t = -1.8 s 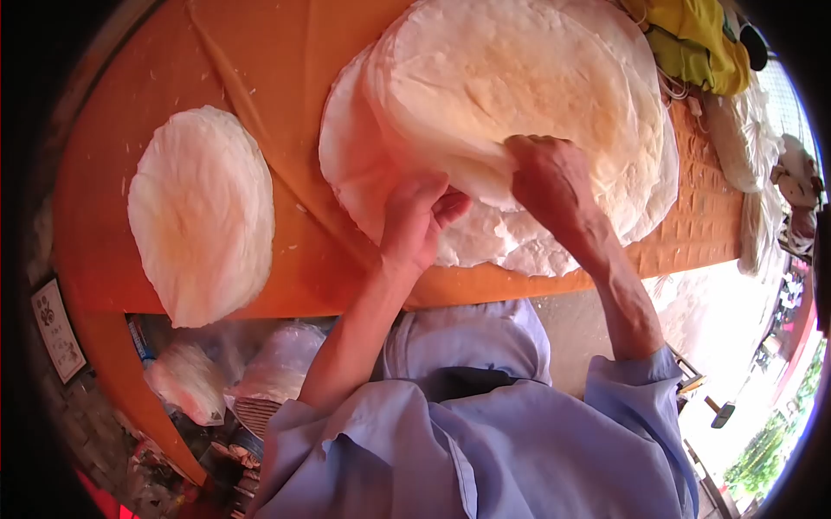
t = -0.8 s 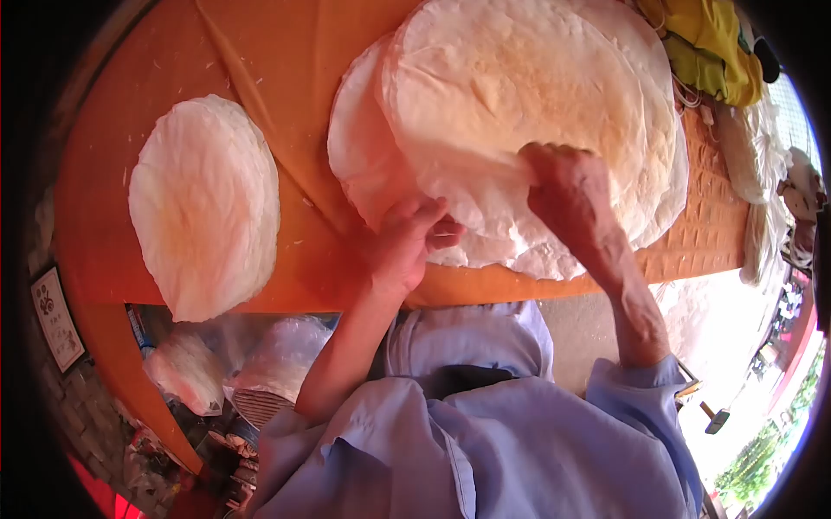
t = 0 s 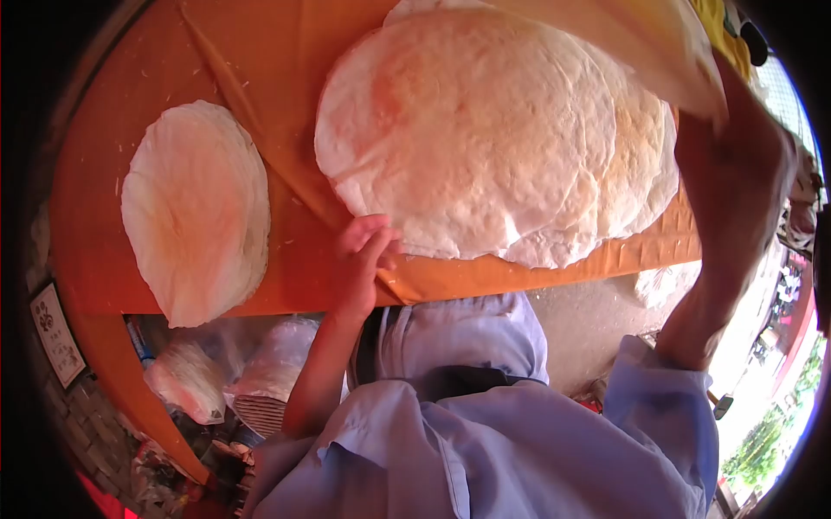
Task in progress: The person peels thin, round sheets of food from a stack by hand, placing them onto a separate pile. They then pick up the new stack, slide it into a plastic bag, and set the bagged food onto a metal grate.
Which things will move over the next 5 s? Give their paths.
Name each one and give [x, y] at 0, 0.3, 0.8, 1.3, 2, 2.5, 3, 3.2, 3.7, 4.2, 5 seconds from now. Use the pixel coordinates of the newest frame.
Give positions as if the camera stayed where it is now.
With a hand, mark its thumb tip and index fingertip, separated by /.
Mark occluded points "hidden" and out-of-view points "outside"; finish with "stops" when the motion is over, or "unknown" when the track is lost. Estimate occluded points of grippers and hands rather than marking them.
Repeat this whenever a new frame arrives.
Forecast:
bunch of thin round food sheets: [623, 36] [490, 102] [455, 115] [464, 85] [555, 36] [500, 107] [556, 33] [549, 76] [537, 105] [493, 153] [444, 163]
left hand: [384, 227]/[386, 219] [362, 230]/[364, 221] [379, 229]/[390, 227] [384, 218]/[398, 200] [432, 215]/[435, 216] [437, 198]/[445, 193] [439, 198]/[446, 184] [456, 201]/[464, 185] [424, 191]/[475, 163] [428, 213]/[423, 176] [323, 219]/[321, 193]
right hand: [693, 97]/[673, 50] [516, 192]/[506, 183] [438, 217]/[436, 206] [515, 137]/[516, 131] [638, 122]/[621, 86] [487, 213]/[486, 194] [679, 72]/[661, 30] [590, 154]/[578, 142] [617, 226]/[598, 187] [618, 252]/[619, 233] [551, 135]/[565, 131]

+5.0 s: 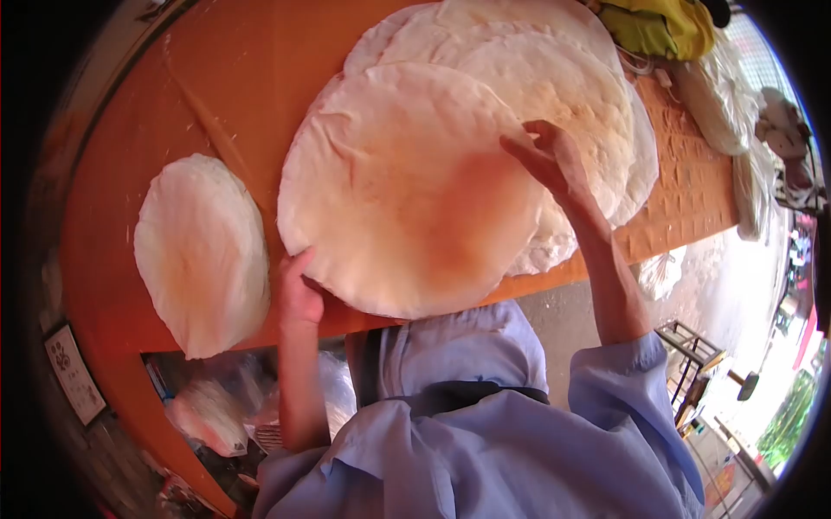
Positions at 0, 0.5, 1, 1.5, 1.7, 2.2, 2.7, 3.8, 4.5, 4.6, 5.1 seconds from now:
bunch of thin round food sheets: [413, 188] [396, 189] [177, 248] [196, 266] [197, 267] [202, 257] stops
bunch of thin round food sheets: hidden hidden hidden [523, 130] [523, 130] [523, 130] [536, 128] [662, 79] [524, 120] [525, 116] [522, 88]
left hand: [311, 252]/[309, 229] [336, 272]/[320, 241] [137, 331]/[132, 307] [169, 342]/[169, 335] [174, 337]/[173, 326] [168, 367]/[159, 366] [348, 274]/[347, 260] [466, 202]/[465, 190] [482, 207]/[490, 202] [488, 196]/[499, 189] [444, 205]/[444, 197]
right hand: [505, 145]/[523, 138] [492, 144]/[488, 133] [169, 126]/[176, 117] [198, 184]/[219, 143] [196, 212]/[212, 172] [355, 218]/[348, 170] [564, 226]/[570, 186] [744, 133]/[737, 101] [534, 218]/[533, 186] [539, 204]/[534, 182] [567, 157]/[560, 156]

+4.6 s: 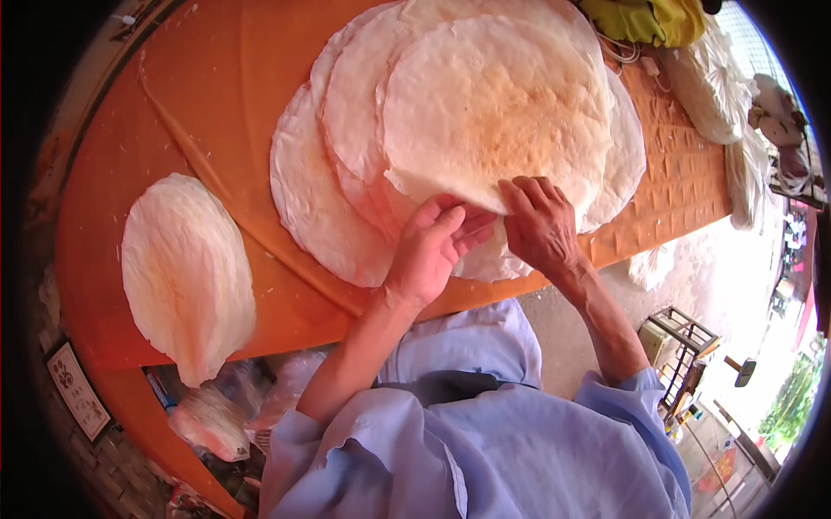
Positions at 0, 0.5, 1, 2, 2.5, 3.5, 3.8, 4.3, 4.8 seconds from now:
bunch of thin round food sheets: [497, 117] [493, 88] [487, 29] [492, 54] [463, 95] [451, 101] [466, 111] [456, 124] [457, 124]
left hand: [456, 208]/[469, 199] [414, 217]/[415, 208] [453, 148]/[455, 143] [488, 104]/[490, 113] [385, 205]/[388, 199] [408, 184]/[418, 178] [356, 187]/[388, 164] [381, 197]/[377, 178] [383, 195]/[381, 175]
right hand: [514, 211]/[506, 188] [541, 162]/[534, 161] [563, 85]/[550, 83] [541, 118]/[527, 97] [498, 174]/[494, 168] [469, 198]/[470, 167] [467, 218]/[465, 196] [562, 121]/[564, 132] [558, 129]/[588, 113]

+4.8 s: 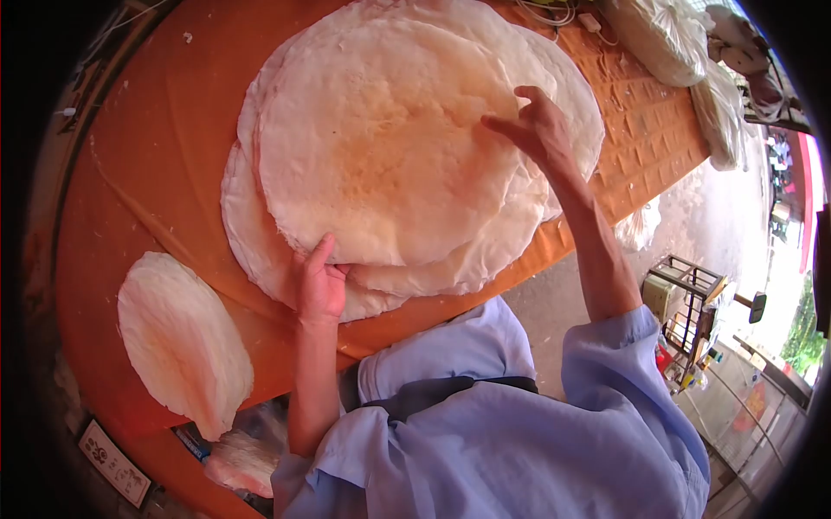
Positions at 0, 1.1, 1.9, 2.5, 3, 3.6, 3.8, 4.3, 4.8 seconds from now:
bunch of thin round food sheets: [387, 143] [386, 124] [379, 135] [383, 137] [419, 93] [450, 107] [454, 108] [472, 118] [468, 157]
left hand: [328, 237]/[323, 216] [289, 235]/[317, 226] [322, 229]/[326, 221] [302, 214]/[297, 195] [369, 178]/[370, 174] [439, 195]/[433, 183] [435, 197]/[432, 192] [295, 175]/[336, 139] [340, 174]/[332, 146]
right hand: [492, 121]/[524, 93] [468, 145]/[464, 141] [451, 179]/[449, 183] [472, 145]/[471, 117] [548, 82]/[547, 77] [561, 110]/[559, 110] [563, 102]/[551, 106] [597, 42]/[576, 27] [607, 117]/[594, 109]

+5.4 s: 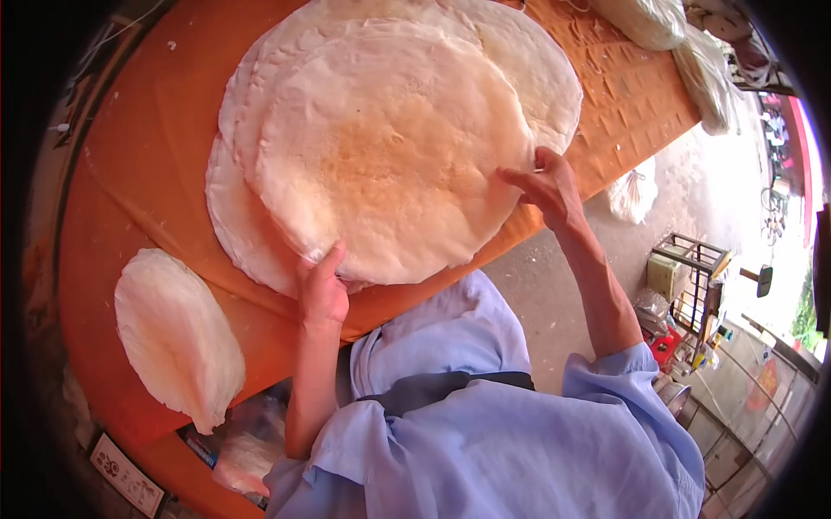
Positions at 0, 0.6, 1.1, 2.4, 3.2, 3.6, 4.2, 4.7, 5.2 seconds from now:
bunch of thin round food sheets: [393, 156] [384, 162] [334, 139] [358, 152] [343, 160] [371, 62] [349, 160] [350, 156] [449, 60]
left hand: [340, 241]/[331, 218] [340, 260]/[341, 248] [290, 252]/[289, 234] [332, 236]/[333, 213] [326, 236]/[340, 217] [311, 233]/[330, 210] [317, 249]/[328, 219] [339, 235]/[350, 213] [307, 243]/[339, 221]
right hand: [503, 167]/[514, 159] [483, 129]/[474, 109] [473, 92]/[471, 61] [387, 232]/[375, 214] [336, 273]/[334, 228] [446, 111]/[435, 81] [390, 231]/[364, 202] [343, 252]/[363, 231] [568, 97]/[541, 47]

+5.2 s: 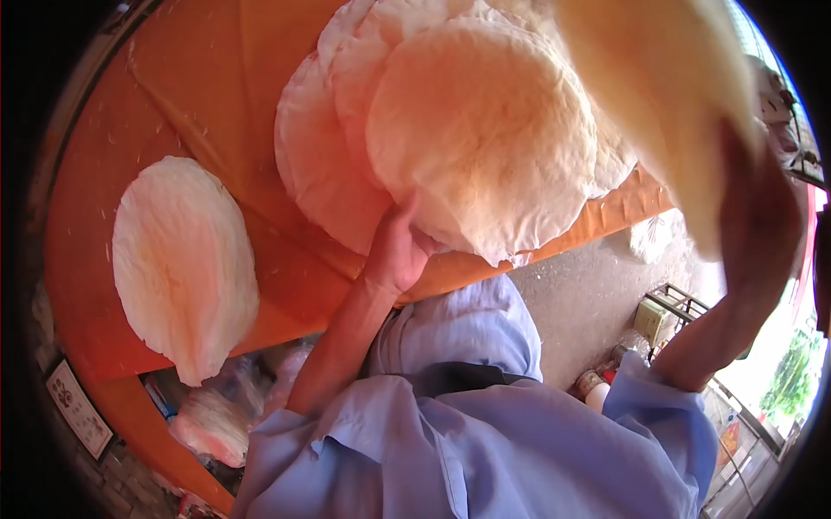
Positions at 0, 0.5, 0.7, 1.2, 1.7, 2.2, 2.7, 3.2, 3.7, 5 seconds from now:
bunch of thin round food sheets: [649, 91] [489, 125] [490, 127] [498, 135] [641, 91] [637, 58] [380, 147] [387, 181] [402, 184] [167, 286]
left hand: [408, 188]/[438, 178] [423, 195]/[445, 175] [435, 197]/[447, 181] [429, 182]/[450, 176] [374, 205]/[388, 198] [325, 233]/[335, 218] [326, 266]/[348, 247] [351, 267]/[341, 241] [343, 278]/[327, 249] [173, 376]/[172, 370]
right hand: [721, 152]/[715, 119] [498, 201]/[503, 201] [486, 190]/[495, 190] [553, 146]/[575, 171] unknown

